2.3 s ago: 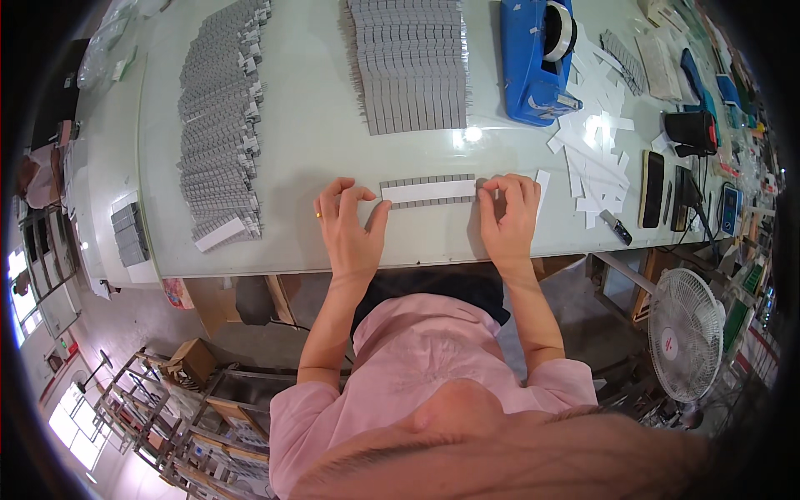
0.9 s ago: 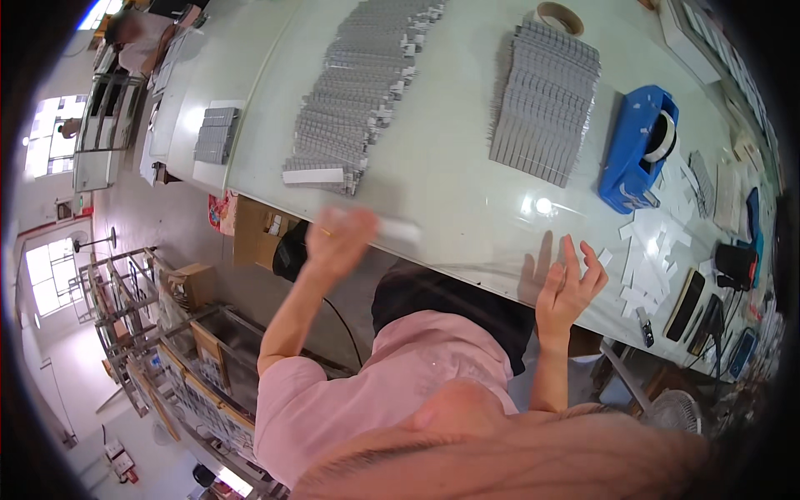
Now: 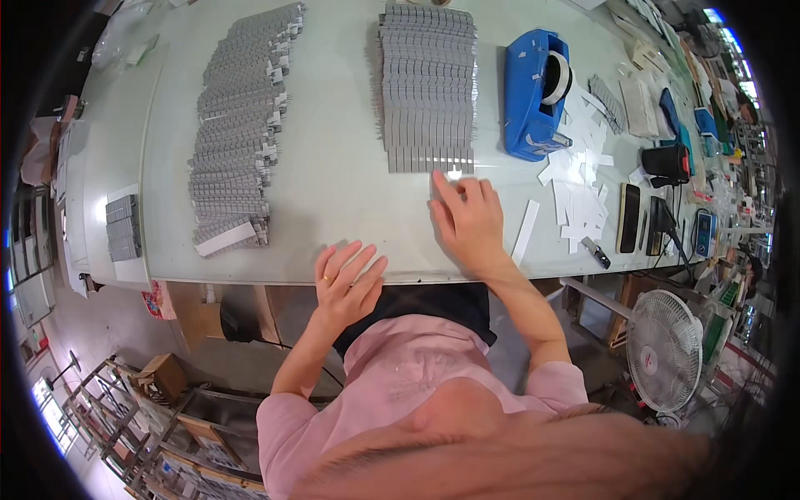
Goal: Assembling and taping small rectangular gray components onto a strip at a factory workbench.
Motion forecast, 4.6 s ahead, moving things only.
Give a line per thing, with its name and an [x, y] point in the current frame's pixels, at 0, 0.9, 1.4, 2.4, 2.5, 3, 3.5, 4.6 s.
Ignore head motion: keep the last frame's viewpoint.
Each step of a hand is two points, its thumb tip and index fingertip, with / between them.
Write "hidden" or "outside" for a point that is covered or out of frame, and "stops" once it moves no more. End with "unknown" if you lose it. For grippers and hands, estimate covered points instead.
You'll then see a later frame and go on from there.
gray segmented component strip: [431, 160] [423, 218] stops
white paper strip: [526, 231] [527, 242] [495, 212] [482, 209] stops
left hand: [373, 272]/[383, 260] [376, 249]/[372, 223] [374, 244]/[373, 219] [376, 237]/[375, 216] stops
right hand: [437, 207]/[436, 176] [545, 254]/[546, 245] [515, 215]/[512, 206] [508, 207]/[505, 199] [507, 206]/[504, 199] [508, 205]/[503, 197] [506, 205]/[501, 197] [504, 198]/[500, 191]

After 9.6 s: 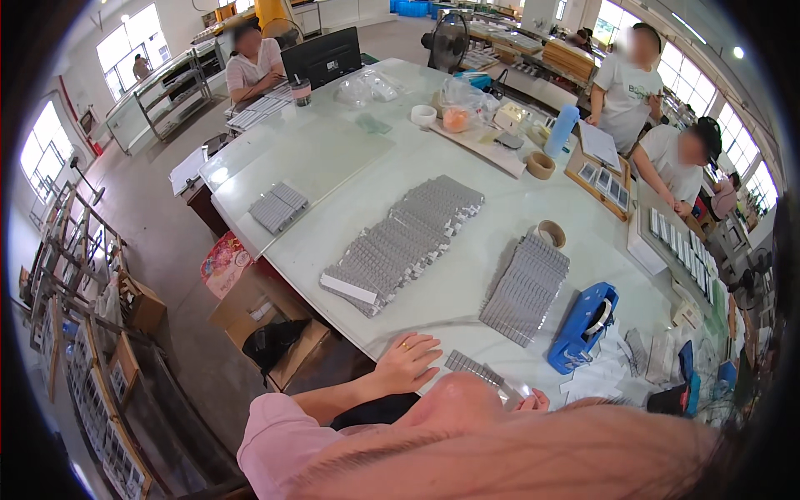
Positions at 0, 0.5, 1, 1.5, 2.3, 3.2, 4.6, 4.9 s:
white paper strip: [515, 384] [507, 389] [499, 390] [513, 383] stops

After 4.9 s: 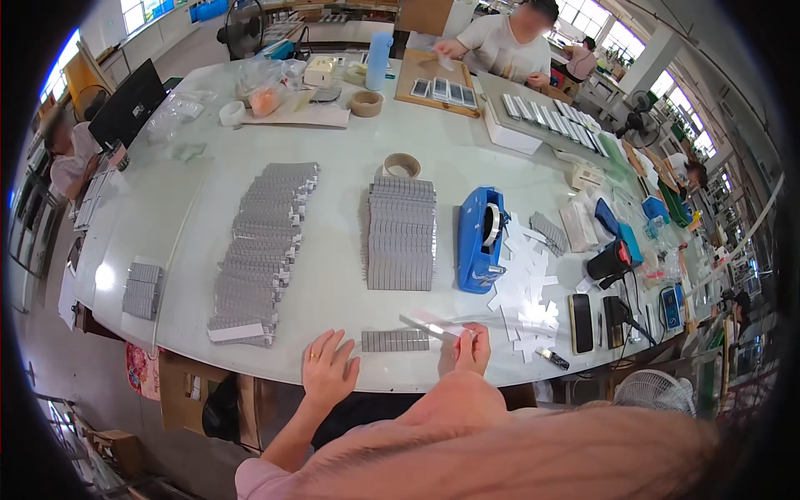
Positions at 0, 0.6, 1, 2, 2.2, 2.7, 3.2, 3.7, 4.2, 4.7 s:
white paper strip: [436, 324] hidden hidden hidden hidden hidden hidden [410, 366] [423, 362] [415, 348]
left hand: [353, 359]/[350, 344] [356, 356]/[358, 341] [348, 379]/[350, 365] [354, 392]/[349, 385] [353, 393]/[347, 388] [354, 398]/[348, 396] [396, 413]/[399, 385] [385, 375]/[384, 367] [360, 364]/[363, 352] [361, 365]/[362, 348]
right hand: [465, 330]/[462, 326] [452, 363]/[451, 356] [429, 387]/[430, 382] [417, 392]/[418, 388] [418, 395]/[418, 390] [417, 405]/[417, 393] [424, 415]/[416, 405] [437, 364]/[433, 357] [457, 349]/[453, 351] [447, 342]/[444, 339]

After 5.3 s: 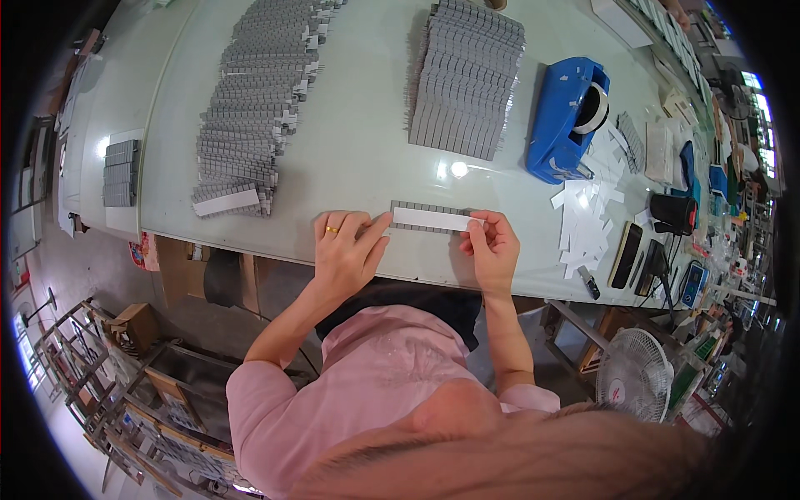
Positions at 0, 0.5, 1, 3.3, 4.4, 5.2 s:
left hand: [382, 239]/[387, 218] [381, 239]/[387, 219] [382, 242]/[387, 220] [437, 257]/[453, 237] [430, 256]/[442, 235] [417, 253]/[430, 233]
right hand: [472, 221]/[470, 214] [470, 221]/[469, 214] [469, 224]/[468, 215] [465, 250]/[468, 236] [453, 248]/[454, 235] [443, 246]/[443, 232]

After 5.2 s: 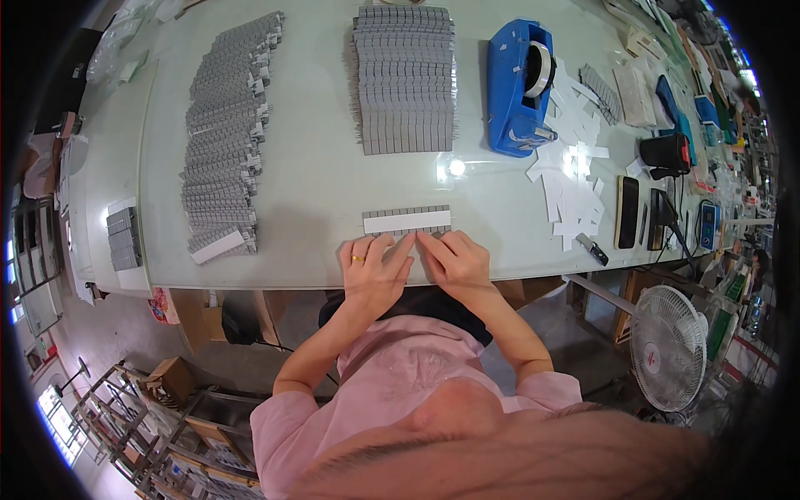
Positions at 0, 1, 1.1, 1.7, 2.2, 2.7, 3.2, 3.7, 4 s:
left hand: [405, 258]/[411, 237] [402, 259]/[404, 237] [399, 261]/[401, 238] [379, 263]/[382, 241] [378, 261]/[379, 241] [378, 262]/[379, 242] [374, 262]/[375, 240] stops
right hand: [428, 247]/[423, 233] [424, 249]/[414, 236] [422, 250]/[412, 237] [406, 252]/[393, 238] [402, 254]/[388, 237] [401, 254]/[387, 237] [394, 245]/[378, 229] [389, 247]/[378, 230] [502, 170]/[503, 153]

